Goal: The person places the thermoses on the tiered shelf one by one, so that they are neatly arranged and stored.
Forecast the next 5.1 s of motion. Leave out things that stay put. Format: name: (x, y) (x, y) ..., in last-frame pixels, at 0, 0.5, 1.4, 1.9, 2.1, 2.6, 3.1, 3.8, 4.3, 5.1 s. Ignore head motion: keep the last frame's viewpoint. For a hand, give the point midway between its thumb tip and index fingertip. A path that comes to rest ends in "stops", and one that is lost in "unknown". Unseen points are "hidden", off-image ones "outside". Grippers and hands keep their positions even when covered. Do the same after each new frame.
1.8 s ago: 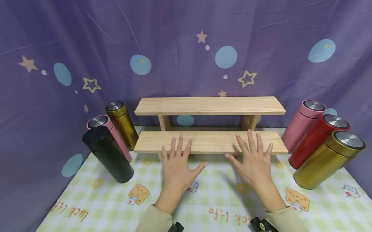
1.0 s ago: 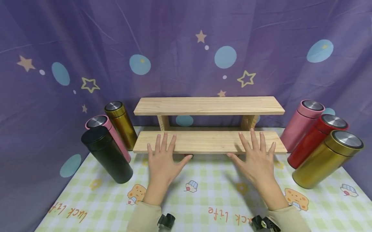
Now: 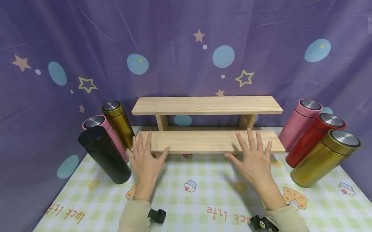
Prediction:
left hand: (155, 140) (144, 139) (140, 141) (144, 143) stops

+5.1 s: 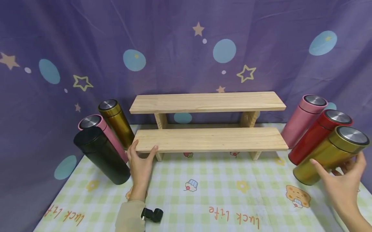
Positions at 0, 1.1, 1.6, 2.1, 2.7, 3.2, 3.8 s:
gold thermos: (329, 156) (328, 139) (313, 128) (294, 116) (277, 104) (270, 90) (260, 76)
right hand: (330, 154) (323, 139) (306, 129) (288, 116) (273, 102) (266, 86) (258, 70)

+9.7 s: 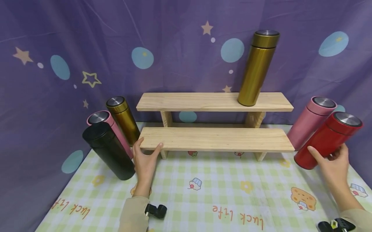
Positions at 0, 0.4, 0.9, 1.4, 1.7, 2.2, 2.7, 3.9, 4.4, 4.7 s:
red thermos: (327, 140) (327, 140) (327, 141) (332, 141) (339, 138) (338, 131) (318, 125) (265, 106) (254, 93) (251, 86)
right hand: (318, 143) (319, 142) (319, 142) (324, 142) (329, 140) (327, 135) (304, 129) (254, 110) (244, 97) (241, 88)

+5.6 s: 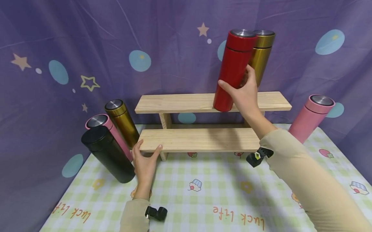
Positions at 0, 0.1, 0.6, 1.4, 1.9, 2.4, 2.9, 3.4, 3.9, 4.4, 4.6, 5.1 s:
red thermos: (234, 70) (233, 70) (228, 69) (221, 69) stops
right hand: (226, 71) (225, 71) (220, 70) (215, 69) (215, 70) (220, 78) (229, 85) (244, 95) (262, 108) (280, 121) (285, 126) (302, 132)

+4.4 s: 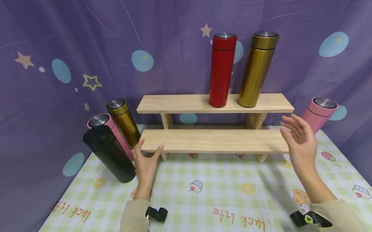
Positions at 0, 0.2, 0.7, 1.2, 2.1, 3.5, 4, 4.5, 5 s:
pink thermos: (314, 121) (314, 121) (314, 121) (314, 121) (314, 121) (311, 124) (311, 124) (325, 114) (333, 107)
right hand: (282, 123) (288, 128) (304, 135) (314, 134) (316, 132) (303, 125) (303, 124) (314, 117) (321, 110)

